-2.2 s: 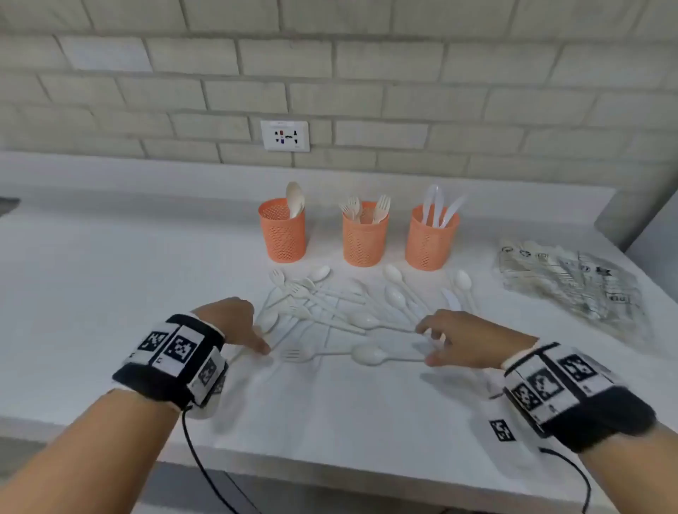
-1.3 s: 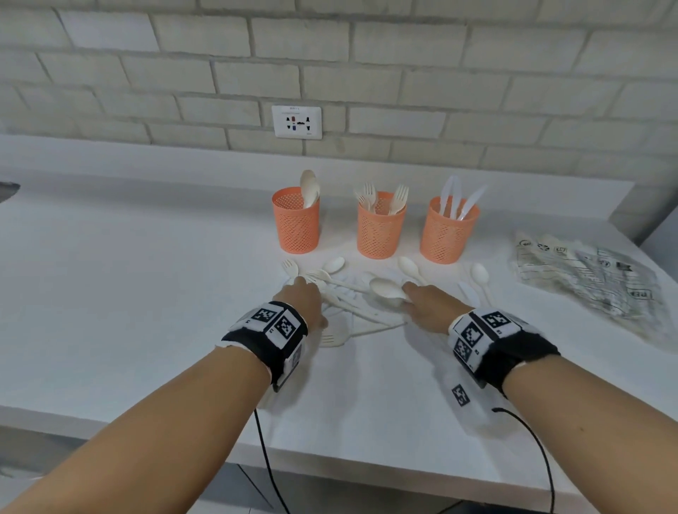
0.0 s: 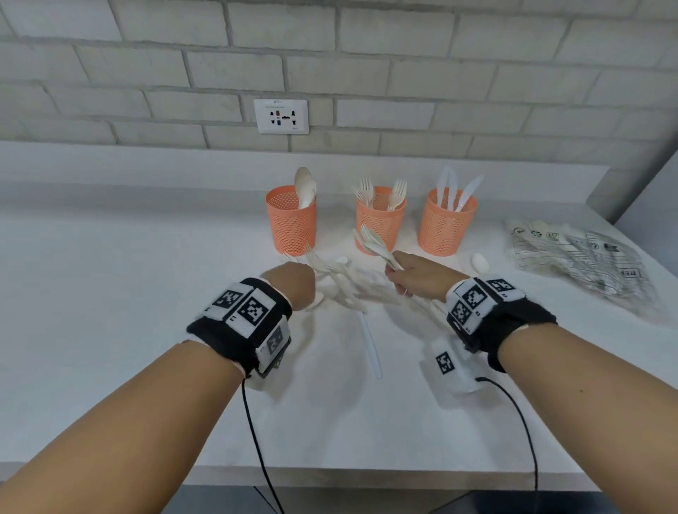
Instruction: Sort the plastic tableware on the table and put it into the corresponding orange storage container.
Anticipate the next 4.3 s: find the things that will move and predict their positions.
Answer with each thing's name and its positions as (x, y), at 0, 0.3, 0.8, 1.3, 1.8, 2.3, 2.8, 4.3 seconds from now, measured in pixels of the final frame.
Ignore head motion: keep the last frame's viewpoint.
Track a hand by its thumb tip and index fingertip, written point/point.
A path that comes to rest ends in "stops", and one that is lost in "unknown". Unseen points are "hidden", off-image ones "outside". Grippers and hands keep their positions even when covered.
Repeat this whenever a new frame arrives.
bunch of white plastic cutlery: (350, 278) (339, 271) (342, 247) (351, 219) (370, 229) (387, 207) (412, 191) (378, 191)
pair of white plastic knives: hidden hidden hidden (323, 206) (350, 202) (365, 185) (396, 169) hidden
left hand: (313, 281)/(302, 285) (313, 286)/(306, 288) (328, 277)/(328, 280) (350, 223)/(345, 245) (384, 222)/(389, 248) (403, 192)/(416, 222) (428, 185)/(439, 208) (397, 196)/(406, 193)
right hand: (385, 272)/(385, 274) (342, 295)/(358, 286) (339, 265)/(343, 271) (353, 207)/(344, 224) (354, 248)/(372, 254) (396, 213)/(391, 234) (431, 195)/(421, 202) (415, 218)/(409, 205)

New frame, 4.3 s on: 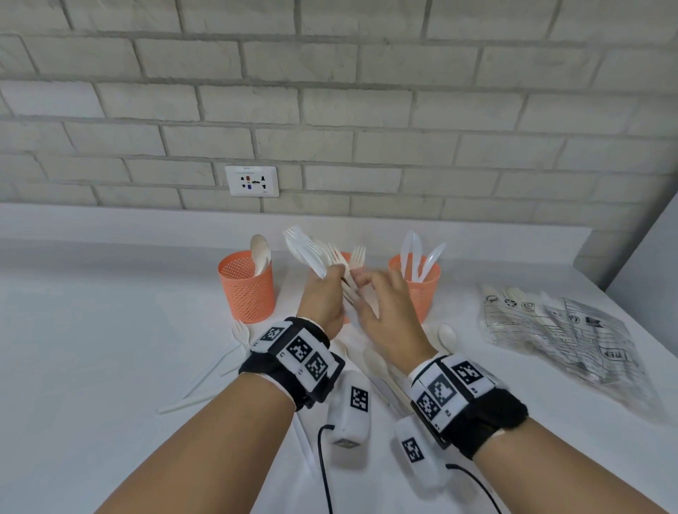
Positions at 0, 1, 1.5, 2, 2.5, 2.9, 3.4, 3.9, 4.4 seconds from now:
bunch of white plastic cutlery: (323, 265) (351, 263) (349, 257) (337, 257) (329, 263) (308, 254) (311, 257) (300, 263) (265, 249)
pair of white plastic knives: hidden (362, 252) (377, 245) (409, 220) hidden hidden hidden hidden hidden
bunch of white plastic forks: hidden hidden hidden hidden hidden (359, 260) (335, 259) (320, 259) (350, 220)
left hand: (343, 271)/(353, 267) (368, 256)/(372, 253) (367, 261)/(373, 259) (354, 255)/(361, 267) (342, 255)/(358, 273) (333, 264)/(341, 268) (323, 272)/(317, 270) (310, 261)/(322, 272) (280, 258)/(291, 262)
right hand: (359, 296)/(353, 281) (369, 278)/(369, 293) (388, 268)/(384, 277) (408, 233)/(403, 230) (341, 252)/(338, 259) (365, 225)/(357, 230) (303, 245)/(305, 241) (295, 243)/(301, 250) (337, 204)/(344, 195)

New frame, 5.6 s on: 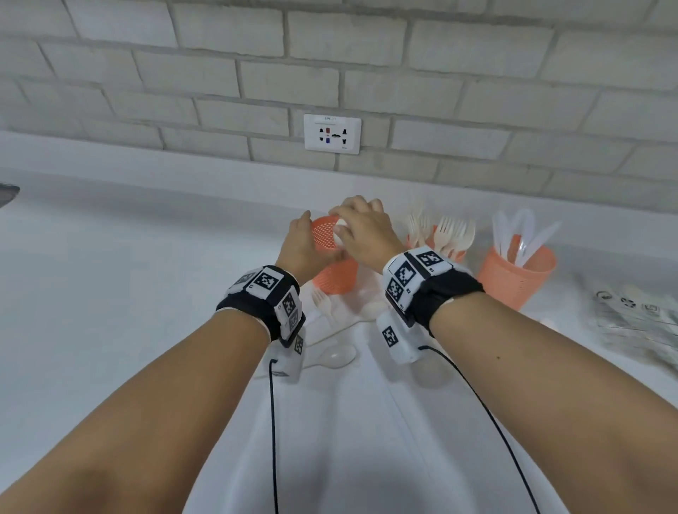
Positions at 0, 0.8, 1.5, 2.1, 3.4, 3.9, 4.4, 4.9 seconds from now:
bunch of white plastic spoons and forks: hidden (330, 348) (330, 350) (349, 347) (397, 314) (393, 332) (395, 331) (437, 292)
left hand: (352, 252)/(307, 213) (271, 390)/(261, 383) (273, 367)/(254, 372) (296, 388)/(293, 378) (418, 304)/(414, 316) (417, 325)/(413, 332) (419, 320)/(412, 331) (479, 293)/(467, 290)
right hand: (337, 222)/(331, 208) (391, 402)/(404, 395) (341, 329)/(344, 319) (384, 361)/(389, 341) (482, 406)/(508, 365) (441, 356)/(467, 356) (462, 360)/(469, 354) (451, 308)/(439, 301)

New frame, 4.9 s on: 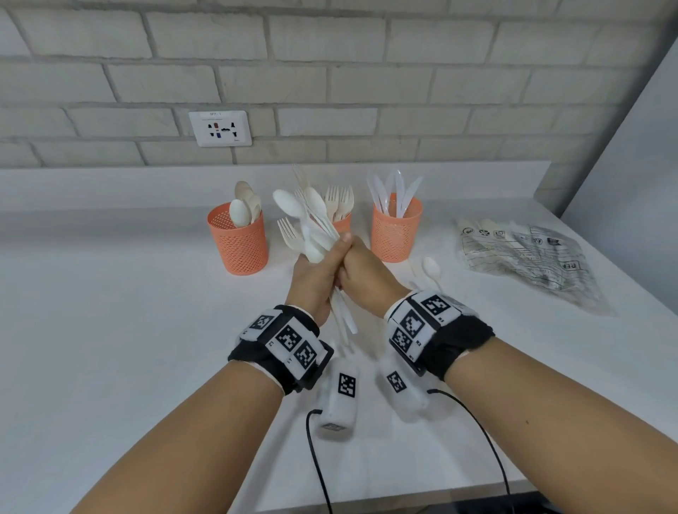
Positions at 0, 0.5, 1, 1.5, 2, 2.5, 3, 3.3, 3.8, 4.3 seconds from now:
bunch of white plastic spoons and forks: (320, 244) (319, 235) (320, 231) (340, 241) (329, 231) (339, 234) (340, 237) (341, 242) (346, 234) (346, 235)
white plastic knife: hidden hidden (400, 239) (381, 249) (387, 211) (404, 145) (397, 139) (386, 193) hidden hidden
left hand: (348, 236)/(346, 239) (334, 221)/(342, 227) (338, 222)/(342, 225) (355, 242)/(358, 233) (344, 229)/(347, 231) (364, 239)/(357, 240) (365, 242)/(358, 242) (371, 252)/(360, 243) (362, 239)/(368, 234) (359, 221)/(371, 230)
right hand: (331, 253)/(324, 252) (346, 270)/(336, 226) (376, 245)/(384, 249) (363, 233)/(359, 249) (398, 212)/(384, 210) (405, 151)/(396, 148) (400, 150)/(391, 144) (383, 198)/(379, 188) (351, 190)/(343, 199) (349, 201)/(340, 197)

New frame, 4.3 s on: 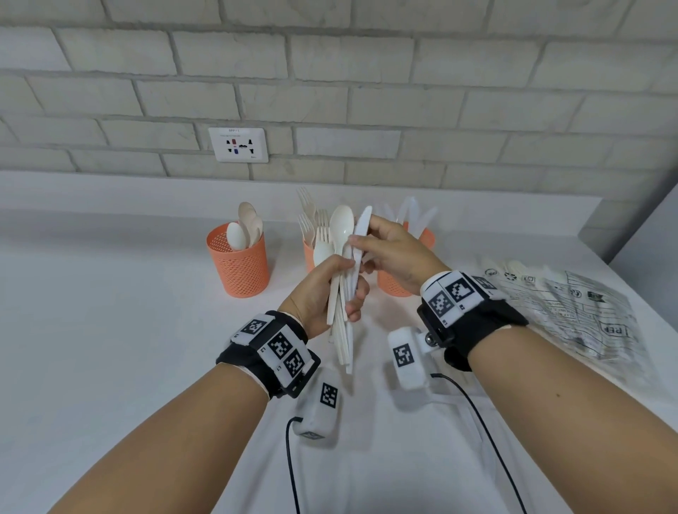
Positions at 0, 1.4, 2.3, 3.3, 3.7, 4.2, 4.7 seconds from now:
bunch of white plastic spoons and forks: (340, 273) (328, 262) (312, 246) (273, 282) (275, 284) (272, 299) (265, 299)
white plastic knives: (358, 246) (432, 174) (407, 225) stops
left hand: (355, 259)/(369, 270) (351, 247)/(357, 251) (329, 265)/(317, 248) (292, 258)/(299, 272) (284, 256)/(304, 266) (286, 264)/(311, 279) (292, 280)/(297, 279)
right hand: (347, 236)/(339, 231) (437, 161)/(440, 154) (308, 232)/(315, 242) (282, 215)/(289, 207) (280, 239)/(279, 224) (279, 239)/(269, 231) (270, 241)/(257, 241)

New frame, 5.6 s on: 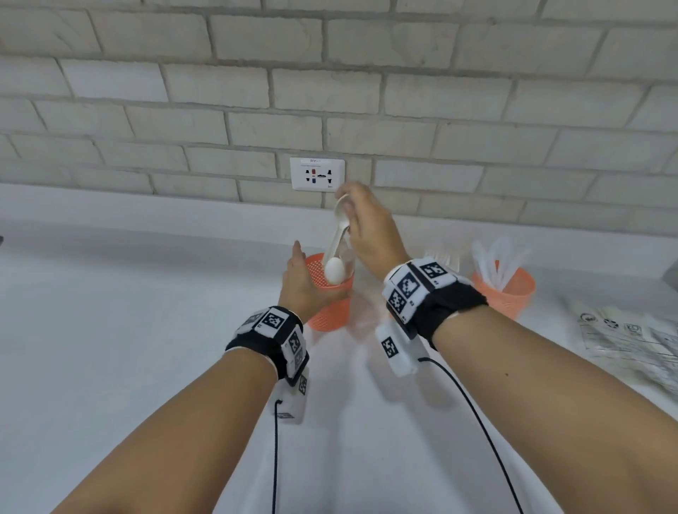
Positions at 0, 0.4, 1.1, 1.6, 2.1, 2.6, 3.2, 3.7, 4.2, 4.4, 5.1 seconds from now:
bunch of white plastic knives: hidden hidden hidden (564, 440) (556, 379) (568, 431) (583, 409) (529, 359) (492, 345) (487, 341) (466, 332)
white plastic spoon: hidden hidden hidden (610, 402) (610, 402) (610, 402) (583, 387) (564, 377) (560, 352) (530, 364) (503, 314)
left hand: (355, 288)/(296, 242) (350, 286)/(299, 245) (492, 388)/(485, 391) (528, 447)/(524, 433) (545, 361)/(538, 362) (549, 397)/(543, 395) (566, 404)/(567, 405) (542, 357)/(544, 378) (511, 346)/(511, 365) (505, 338)/(512, 362) (484, 321)/(512, 346)
right hand: (352, 209)/(338, 194) (327, 249)/(316, 243) (540, 365)/(543, 371) (558, 425)/(606, 438) (567, 428)/(592, 442) (612, 466)/(659, 488) (605, 420)/(611, 434) (575, 380)/(596, 399) (602, 376)/(584, 359) (561, 380)/(522, 358) (489, 326)/(490, 349)

